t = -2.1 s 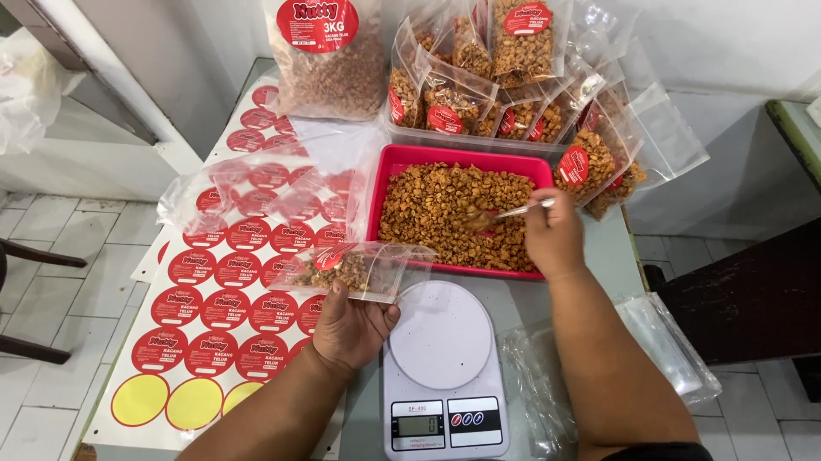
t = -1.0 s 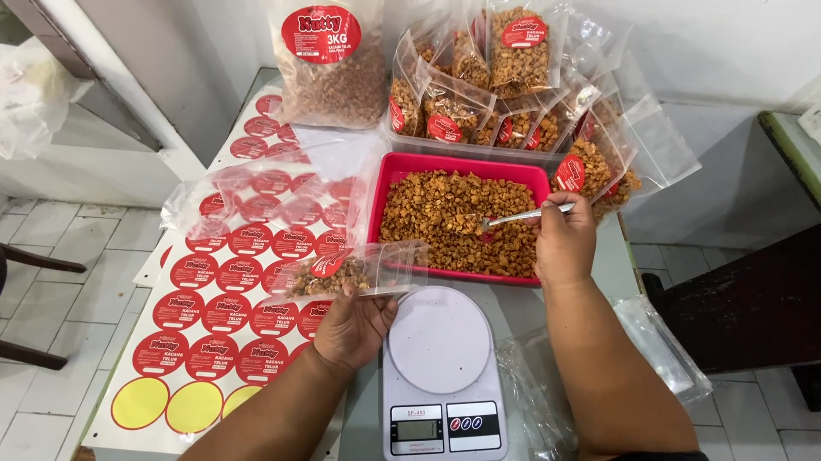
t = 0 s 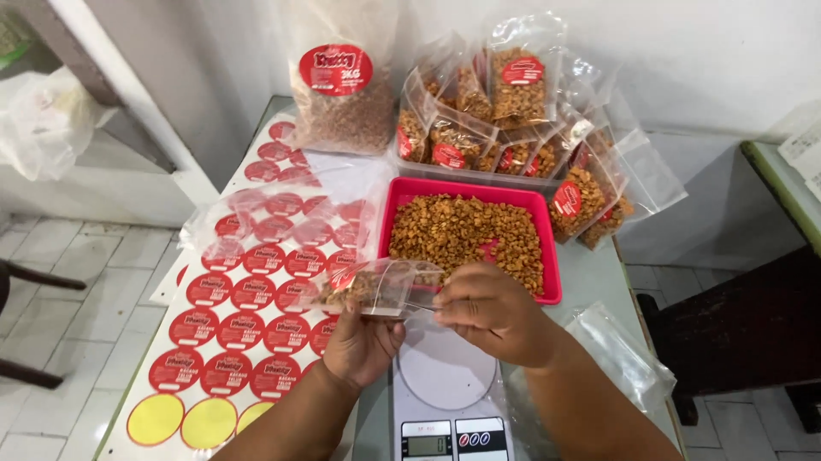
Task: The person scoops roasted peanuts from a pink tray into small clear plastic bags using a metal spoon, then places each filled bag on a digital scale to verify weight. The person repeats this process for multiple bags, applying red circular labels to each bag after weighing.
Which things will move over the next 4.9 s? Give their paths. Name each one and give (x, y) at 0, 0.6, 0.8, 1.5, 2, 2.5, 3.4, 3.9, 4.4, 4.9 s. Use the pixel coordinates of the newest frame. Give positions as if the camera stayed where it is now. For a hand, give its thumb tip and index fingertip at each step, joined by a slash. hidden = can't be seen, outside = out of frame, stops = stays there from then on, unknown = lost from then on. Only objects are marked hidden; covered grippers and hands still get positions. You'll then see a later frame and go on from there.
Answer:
metal spoon: (418, 306) (423, 317) (425, 322) (433, 343) (515, 255) (501, 284) stops
small clear peanut bag with red label: (372, 287) (420, 282) (440, 338) (409, 398) (396, 288) (410, 289) (469, 320) (469, 326) stops
left hand: (355, 298)/(388, 276) (316, 311)/(396, 289) (338, 343)/(419, 310) (426, 460)/(449, 353) (422, 373)/(387, 301) (432, 361)/(394, 303) (446, 379)/(438, 324) (438, 397)/(434, 319) (365, 308)/(389, 289) (365, 298)/(380, 290)
right hand: (446, 329)/(435, 317) (477, 265)/(462, 253) (512, 305)/(482, 293) (443, 362)/(405, 365) (555, 286)/(549, 271) (514, 321)/(509, 293) (479, 356)/(472, 354) (544, 371)/(552, 353) (647, 436)/(669, 434) (651, 436)/outside

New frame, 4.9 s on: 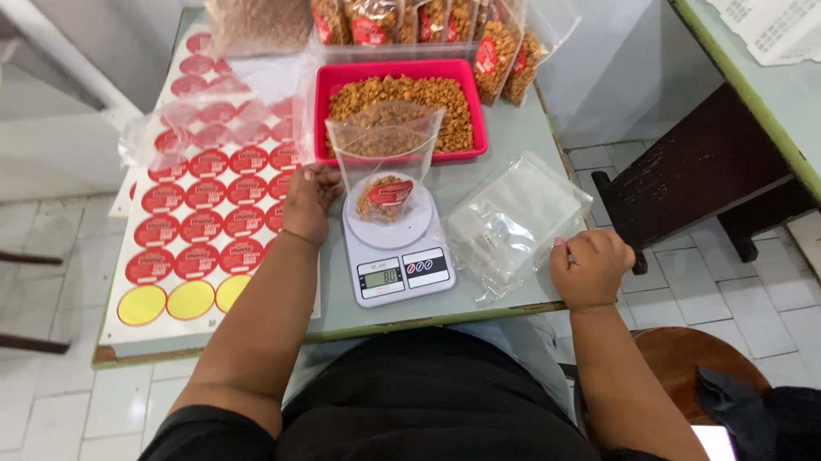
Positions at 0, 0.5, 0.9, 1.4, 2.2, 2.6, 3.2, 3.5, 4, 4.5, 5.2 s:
pack of empty clear plastic bags: (517, 223) (519, 213) (517, 200) (534, 170) (523, 162) (523, 162) (524, 167) (524, 169) stops
right hand: (566, 239)/(569, 258) (541, 238)/(549, 236) (510, 277)/(533, 234) (514, 256)/(530, 236) (510, 218)/(513, 217) (513, 221)/(514, 218) (523, 213)/(515, 196) (515, 206)/(512, 206) (518, 206)/(519, 217) (516, 211)/(516, 211) (517, 218)/(515, 216)

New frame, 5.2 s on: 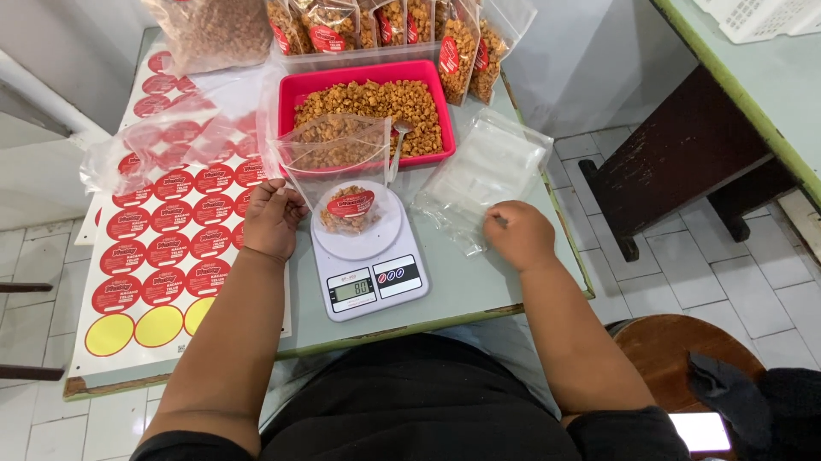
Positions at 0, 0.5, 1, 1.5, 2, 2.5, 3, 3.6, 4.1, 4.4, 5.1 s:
pack of empty clear plastic bags: (485, 174) (484, 173) (483, 175) (485, 173) (488, 174) (490, 172) (496, 163) (504, 165) (495, 167) (492, 168) (496, 163)
left hand: (282, 190)/(281, 182) (282, 190)/(281, 182) (282, 189)/(280, 181) (283, 189)/(281, 181) (282, 189)/(281, 181) (284, 189)/(282, 180) (285, 189)/(283, 181) (285, 190)/(283, 181) (285, 188)/(284, 180) (285, 188)/(284, 179) (343, 249)/(328, 191)

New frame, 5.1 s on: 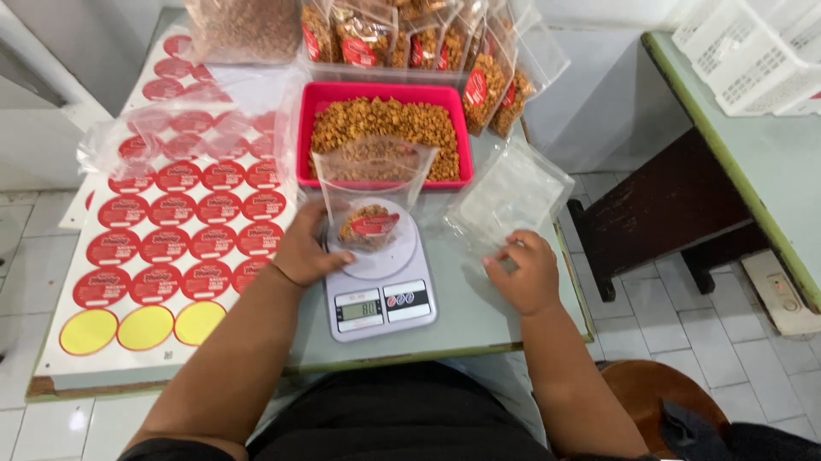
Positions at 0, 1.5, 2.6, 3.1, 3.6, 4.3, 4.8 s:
metal spoon: hidden (412, 167) (455, 128) (436, 136) (451, 121) (418, 111) (391, 148)
small clear peanut bag with red label: (372, 197) (285, 130) (312, 145) (314, 146) (324, 150) (329, 151) (339, 162)
pack of empty clear plastic bags: (511, 201) (505, 176) stops
left hand: (355, 269)/(345, 208) (250, 171)/(285, 175) (255, 184)/(281, 185) (263, 185)/(283, 185) (273, 182)/(279, 173) (274, 178)/(295, 177) (278, 181)/(282, 172)
right hand: (488, 258)/(500, 258) (419, 189)/(400, 170) (460, 109)/(468, 105) (449, 119)/(456, 116) (467, 102)/(477, 96) (441, 102)/(439, 98) (404, 130)/(405, 125)

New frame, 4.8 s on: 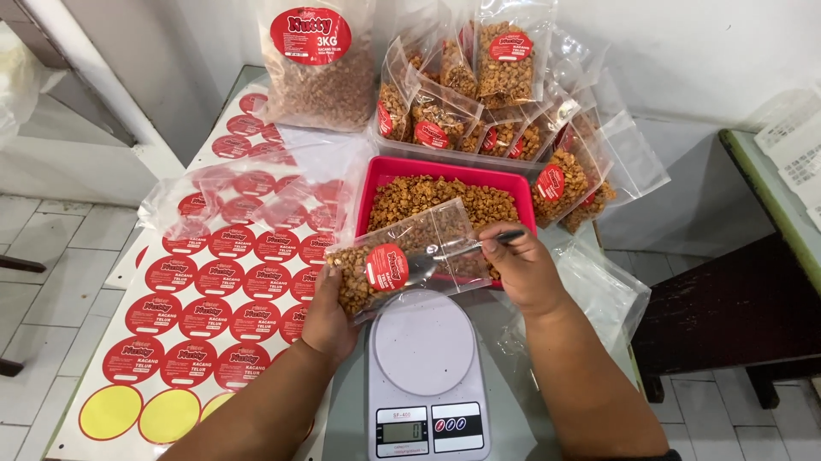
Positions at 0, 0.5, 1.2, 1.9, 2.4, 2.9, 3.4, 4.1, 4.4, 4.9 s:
metal spoon: (462, 250) (514, 223) (520, 220) (471, 234) (512, 223) (509, 227) (520, 222) (517, 208) (497, 228) (507, 225)
small clear peanut bag with red label: (405, 260) (384, 244) (396, 250) (401, 256) (386, 247) (390, 249) (396, 252) (389, 246) (381, 241) (387, 247)
left hand: (336, 268)/(339, 254) (312, 266)/(345, 268) (327, 265)/(333, 254) (333, 263)/(334, 252) (315, 268)/(343, 269) (324, 272)/(342, 259) (335, 279)/(337, 256) (326, 274)/(342, 263) (316, 273)/(342, 270) (320, 273)/(345, 269)
right hand: (482, 239)/(484, 233) (533, 216)/(536, 211) (545, 211)/(553, 204) (495, 233)/(493, 225) (526, 219)/(527, 216) (531, 218)/(538, 214) (544, 215)/(553, 211) (546, 212)/(549, 207) (509, 228)/(506, 218) (528, 218)/(532, 213)

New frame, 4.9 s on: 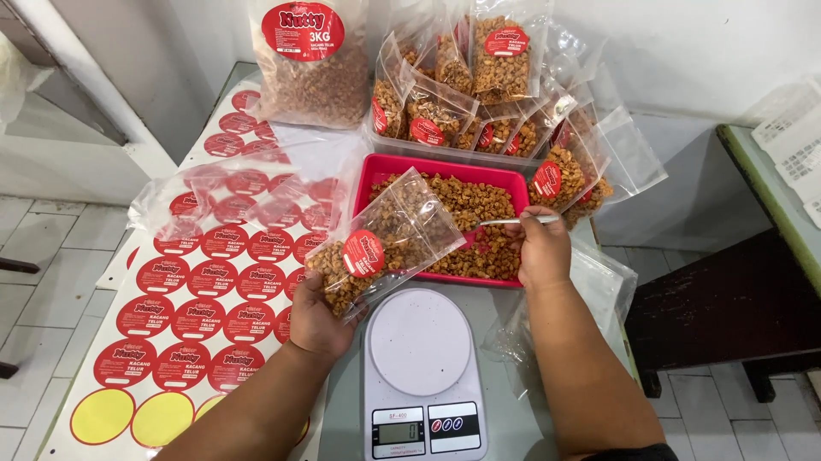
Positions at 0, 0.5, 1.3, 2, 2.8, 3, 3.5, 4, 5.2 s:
metal spoon: (503, 222) (522, 215) (459, 237) (511, 206) (500, 222) (503, 220) (524, 213) (461, 236) (506, 217)
small clear peanut bag with red label: (382, 245) (392, 249) (404, 262) (384, 246) (383, 243) (384, 243) (390, 246) (393, 252) (386, 244)
left hand: (314, 271)/(340, 267) (333, 272)/(335, 255) (341, 278)/(339, 250) (318, 272)/(342, 263) (315, 274)/(340, 270) (315, 274)/(341, 268) (325, 275)/(336, 256) (330, 274)/(337, 252) (315, 275)/(339, 267)
right hand: (524, 214)/(528, 209) (548, 208)/(555, 202) (484, 237)/(478, 230) (547, 209)/(540, 203) (520, 216)/(519, 209) (523, 217)/(525, 208) (547, 208)/(558, 198) (484, 238)/(482, 230) (527, 212)/(530, 207)

